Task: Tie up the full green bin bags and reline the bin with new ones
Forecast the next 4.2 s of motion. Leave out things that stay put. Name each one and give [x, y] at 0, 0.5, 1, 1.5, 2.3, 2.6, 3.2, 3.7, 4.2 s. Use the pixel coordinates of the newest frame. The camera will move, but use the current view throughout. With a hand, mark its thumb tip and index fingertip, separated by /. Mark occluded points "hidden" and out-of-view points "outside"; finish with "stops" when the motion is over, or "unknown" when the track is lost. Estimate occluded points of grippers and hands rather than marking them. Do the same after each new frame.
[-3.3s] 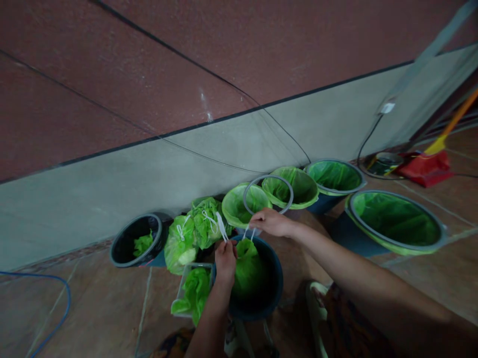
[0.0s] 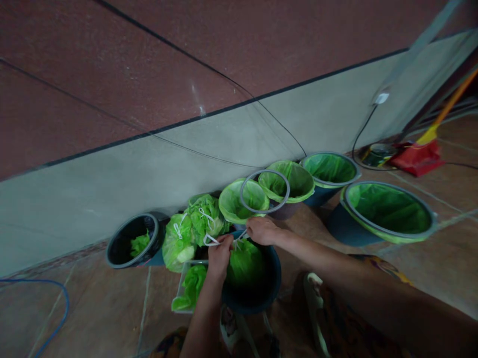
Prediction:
left hand: [233, 236]/[232, 244] [244, 247]/[245, 240] [242, 238]/[244, 244] [237, 235]/[238, 237] [241, 236]/[239, 239] [242, 239]/[237, 242] [239, 242]/[238, 241] [240, 239]/[239, 231] [239, 239]/[241, 241]
right hand: [249, 231]/[250, 235] [236, 242]/[245, 249] [233, 221]/[240, 223] [235, 216]/[239, 218] [243, 241]/[242, 246] [244, 240]/[244, 243] [247, 250]/[249, 251] [246, 239]/[246, 247] [242, 242]/[244, 243]

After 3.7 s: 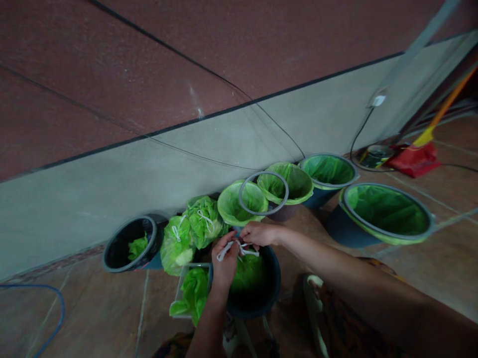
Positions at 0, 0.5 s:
left hand: [239, 242]/[238, 233] [238, 242]/[240, 244]

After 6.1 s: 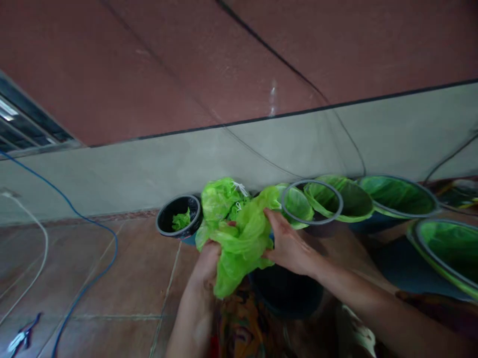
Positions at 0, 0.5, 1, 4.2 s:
empty green bin bag: [240, 244] [325, 268] [336, 279] [349, 239]
right hand: [259, 252]/[255, 212] [313, 249]/[303, 218] unknown

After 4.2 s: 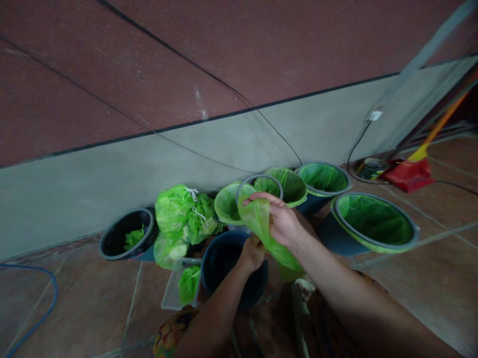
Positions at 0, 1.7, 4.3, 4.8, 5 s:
empty green bin bag: [267, 231] [256, 231] [228, 248] [265, 247] [266, 248]
left hand: [272, 242]/[274, 246] [191, 229]/[193, 237] [169, 227]/[169, 226] [212, 243]/[218, 242] [219, 246]/[223, 246]
right hand: [255, 204]/[252, 198] [300, 183]/[294, 186] [278, 218]/[280, 218] [290, 187]/[302, 194] unknown

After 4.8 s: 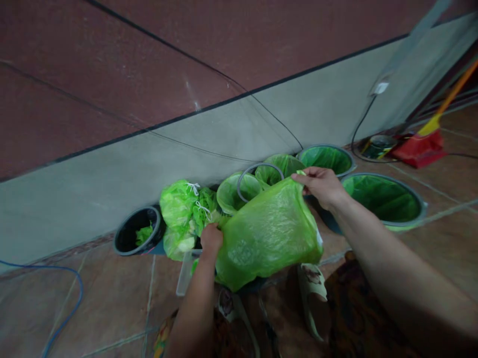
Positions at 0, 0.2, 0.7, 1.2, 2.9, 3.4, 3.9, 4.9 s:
empty green bin bag: [267, 234] [269, 235] [258, 249] [255, 254] [236, 252] [228, 244] [245, 255] [241, 255]
left hand: [216, 233]/[222, 233] [224, 236]/[228, 235] [231, 230]/[230, 231] [234, 229]/[235, 227] [201, 251]/[205, 252] [176, 236]/[177, 238] [197, 227]/[202, 224] [195, 238]/[201, 233]

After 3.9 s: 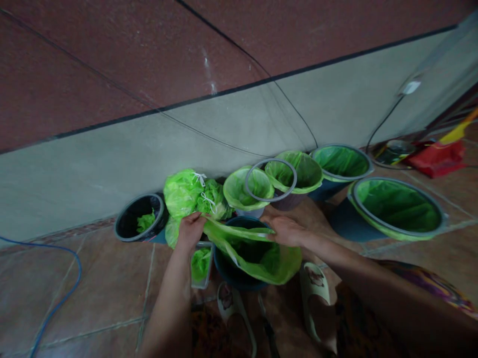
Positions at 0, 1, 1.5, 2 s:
empty green bin bag: [254, 252] [249, 251] [253, 257] [248, 259]
left hand: [205, 219]/[210, 216] [201, 230]/[207, 225] [223, 223]/[227, 225] [218, 238]/[216, 217]

